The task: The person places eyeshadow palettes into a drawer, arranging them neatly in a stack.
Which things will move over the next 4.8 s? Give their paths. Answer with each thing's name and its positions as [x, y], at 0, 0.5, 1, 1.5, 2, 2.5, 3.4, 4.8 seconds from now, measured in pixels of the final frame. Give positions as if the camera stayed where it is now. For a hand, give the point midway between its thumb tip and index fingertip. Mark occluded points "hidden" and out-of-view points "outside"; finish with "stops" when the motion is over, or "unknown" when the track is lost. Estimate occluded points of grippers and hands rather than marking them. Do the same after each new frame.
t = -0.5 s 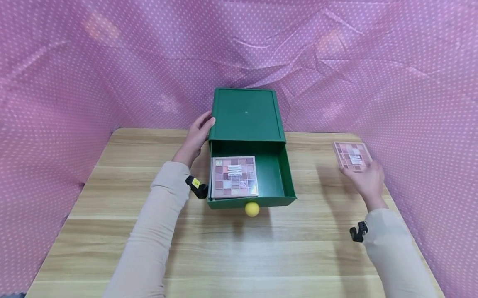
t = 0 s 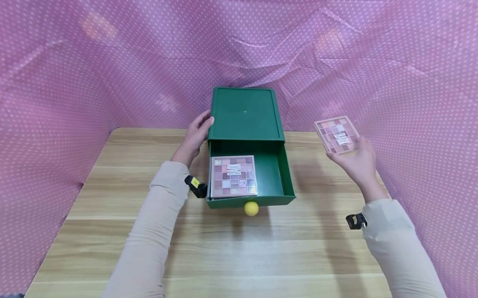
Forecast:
pink eyeshadow palette: [338, 135] [322, 125] [283, 131] [254, 147] [240, 160] [237, 169] [233, 177] [234, 179]
right hand: [336, 146] [323, 136] [289, 140] [264, 153] [252, 164] [248, 172] [240, 179] [249, 198]

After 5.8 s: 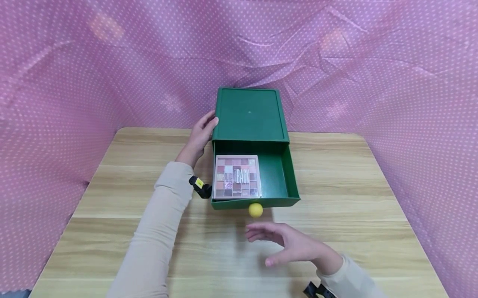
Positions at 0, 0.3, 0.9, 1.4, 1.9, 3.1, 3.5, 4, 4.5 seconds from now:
pink eyeshadow palette: [237, 176] [237, 176] [237, 176] [238, 175] [236, 166] [235, 145] hidden hidden hidden
green drawer with yellow knob: [255, 178] [255, 178] [255, 177] [256, 176] [254, 170] [251, 154] [251, 151] [250, 148] [250, 147]
right hand: [251, 241] [250, 233] [251, 217] [252, 213] [250, 200] [246, 166] [245, 160] stops

